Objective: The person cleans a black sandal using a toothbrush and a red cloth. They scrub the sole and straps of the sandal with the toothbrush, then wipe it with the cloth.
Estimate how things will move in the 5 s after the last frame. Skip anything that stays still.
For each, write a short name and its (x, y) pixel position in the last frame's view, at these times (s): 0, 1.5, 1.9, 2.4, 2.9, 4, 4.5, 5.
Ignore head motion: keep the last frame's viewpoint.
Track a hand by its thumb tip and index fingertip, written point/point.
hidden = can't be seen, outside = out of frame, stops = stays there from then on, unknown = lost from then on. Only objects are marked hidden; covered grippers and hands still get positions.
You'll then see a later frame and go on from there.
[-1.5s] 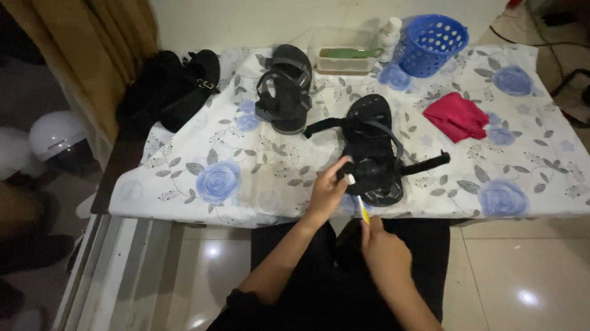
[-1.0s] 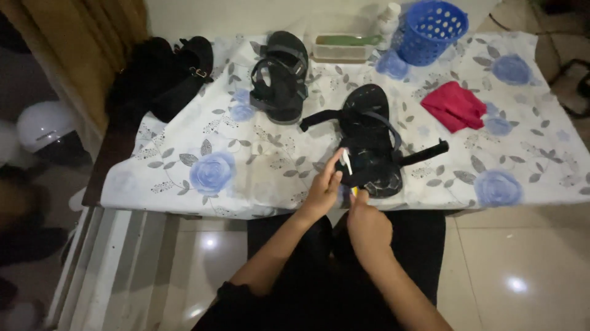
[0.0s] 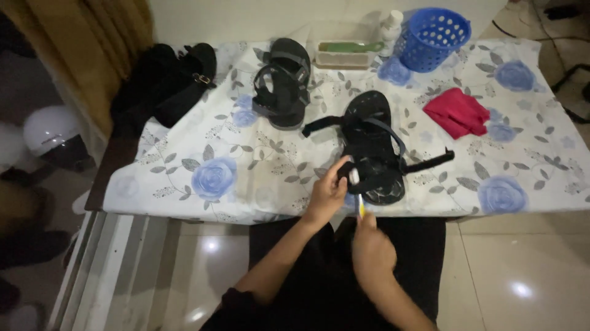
yellow and white toothbrush: (360, 201) (345, 53) (344, 48) (369, 56) (382, 181) (363, 199) (372, 196) (359, 211)
left hand: (347, 179)/(348, 158) (347, 167)/(354, 157) (346, 165)/(353, 157) (347, 165)/(352, 152) (347, 171)/(352, 151) (352, 174)/(358, 153) (343, 173)/(356, 156) (347, 174)/(357, 157)
right hand: (358, 220)/(368, 223) (355, 55)/(355, 57) (355, 50)/(356, 52) (375, 66)/(377, 63) (385, 200)/(389, 203) (360, 221)/(368, 225) (370, 214)/(379, 219) (357, 231)/(367, 234)

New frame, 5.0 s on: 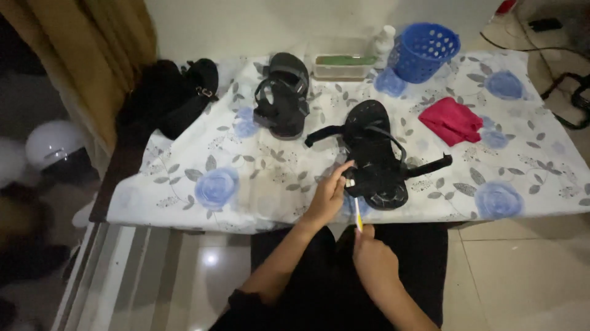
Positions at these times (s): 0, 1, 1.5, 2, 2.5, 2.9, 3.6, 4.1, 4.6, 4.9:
black sandal with unfastened straps: (374, 154) (374, 151) (371, 146) stops
yellow and white toothbrush: (358, 214) (360, 201) (363, 204) (370, 193) (376, 193) (374, 198) (397, 220) (412, 202) (407, 204) (405, 202)
left hand: (344, 178)/(354, 162) (346, 175)/(352, 160) (347, 174)/(349, 155) (338, 171)/(343, 156) (333, 172)/(345, 156) (336, 173)/(344, 156) (363, 185)/(355, 171) (358, 185)/(365, 195) (362, 190)/(365, 192) (364, 190)/(364, 195)
right hand: (355, 234)/(365, 237) (357, 221)/(370, 217) (362, 221)/(372, 226) (371, 213)/(374, 219) (381, 214)/(384, 222) (372, 215)/(383, 223) (407, 231)/(407, 253) (417, 220)/(425, 226) (410, 218)/(422, 230) (411, 218)/(420, 233)

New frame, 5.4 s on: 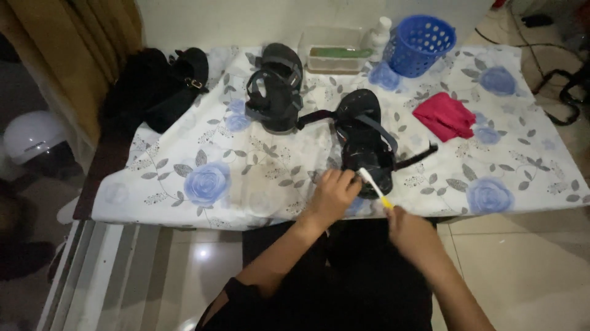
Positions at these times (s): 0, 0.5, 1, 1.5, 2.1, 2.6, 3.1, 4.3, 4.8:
black sandal with unfastened straps: (365, 143) (360, 140) (358, 139) (358, 139) (367, 137) (361, 134) (363, 141) (369, 103) (367, 109)
yellow and white toothbrush: (383, 198) (372, 69) (340, 57) (355, 65) (374, 196) (397, 198) (396, 204) (370, 188) (375, 180)
left hand: (357, 176)/(354, 186) (360, 187)/(350, 177) (348, 177)/(341, 177) (333, 164)/(323, 155) (354, 175)/(341, 174) (364, 181)/(348, 175) (369, 134)/(358, 136) (346, 130)/(333, 118) (361, 134)/(346, 133)
right hand: (387, 212)/(394, 223) (380, 78)/(382, 89) (351, 58)/(351, 60) (362, 74)/(369, 73) (381, 211)/(391, 223) (401, 212)/(414, 219) (399, 215)/(407, 229) (375, 203)/(384, 207) (379, 194)/(385, 203)

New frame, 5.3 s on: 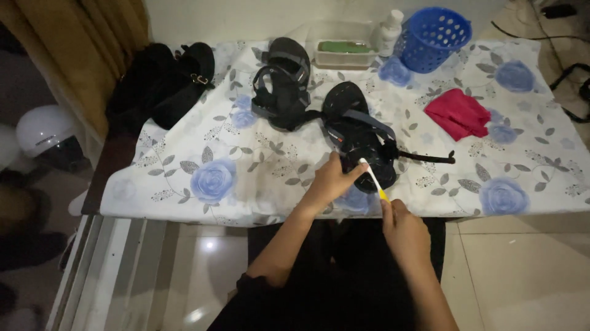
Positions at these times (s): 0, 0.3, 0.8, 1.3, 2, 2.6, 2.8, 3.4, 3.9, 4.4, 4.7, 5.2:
yellow and white toothbrush: (380, 189) (400, 188) (363, 195) (352, 179) (377, 182) (377, 183) (357, 196) (351, 196) (356, 197) (349, 186) (347, 181) (394, 183)
left hand: (371, 165)/(347, 166) (354, 170)/(343, 150) (347, 174)/(348, 160) (345, 179)/(344, 166) (343, 176)/(334, 166) (345, 176)/(339, 162) (342, 177)/(336, 165) (342, 181)/(340, 167) (342, 181)/(339, 167) (341, 181)/(341, 187) (341, 180)/(340, 168) (350, 168)/(340, 153)
right hand: (381, 203)/(388, 213) (402, 202)/(412, 218) (367, 210)/(371, 217) (352, 189)/(356, 198) (377, 197)/(384, 206) (379, 197)/(389, 205) (360, 210)/(367, 219) (352, 211)/(360, 217) (357, 210)/(365, 219) (349, 200)/(352, 207) (346, 192)/(354, 201) (392, 198)/(406, 208)

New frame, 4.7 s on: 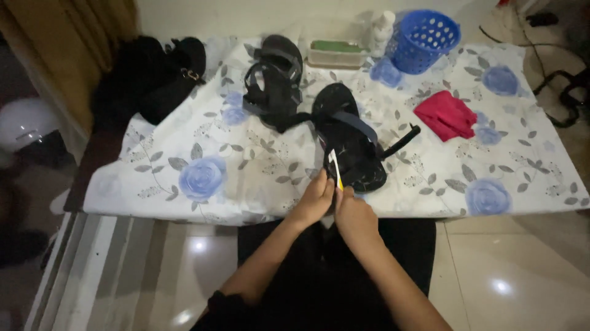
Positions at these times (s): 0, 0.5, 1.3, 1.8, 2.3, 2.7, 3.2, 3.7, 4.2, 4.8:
black sandal with unfastened straps: (347, 138) (347, 140) (351, 124) (354, 126) (356, 127) (349, 122) (342, 122) (338, 119) (337, 121) (338, 125)
yellow and white toothbrush: (338, 180) (384, 182) (363, 170) (354, 185) (361, 172) (417, 163) (376, 57) (348, 49) (360, 85) (340, 140)
left hand: (332, 179)/(331, 167) (342, 166)/(331, 152) (330, 168)/(339, 136) (338, 171)/(343, 142) (340, 169)/(345, 140) (312, 124)/(312, 119) (343, 168)/(321, 128) (335, 167)/(323, 161) (342, 160)/(341, 141) (329, 175)/(330, 169)
right hand: (337, 191)/(345, 200) (383, 197)/(396, 207) (363, 180)/(374, 189) (358, 197)/(369, 205) (362, 180)/(371, 188) (418, 177)/(411, 183) (382, 68)/(391, 58) (355, 45)/(357, 46) (365, 100)/(368, 92) (342, 151)/(353, 152)

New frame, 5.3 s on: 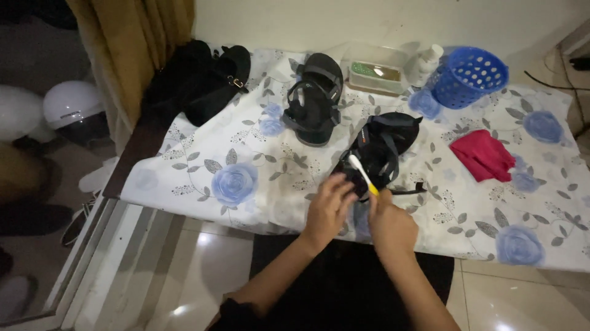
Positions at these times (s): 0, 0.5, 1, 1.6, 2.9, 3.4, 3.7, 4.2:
yellow and white toothbrush: (371, 185) (375, 173) (381, 175) (369, 174) (358, 199) (357, 174) (358, 174) (349, 198)
left hand: (354, 195)/(352, 183) (351, 172)/(331, 159) (345, 175)/(333, 156) (344, 171)/(339, 158) stops
right hand: (370, 196)/(383, 206) (376, 184)/(390, 194) (378, 186)/(393, 196) (365, 185)/(379, 194) (354, 209)/(364, 220) (354, 182)/(361, 193) (353, 182)/(360, 194) (342, 209)/(353, 223)

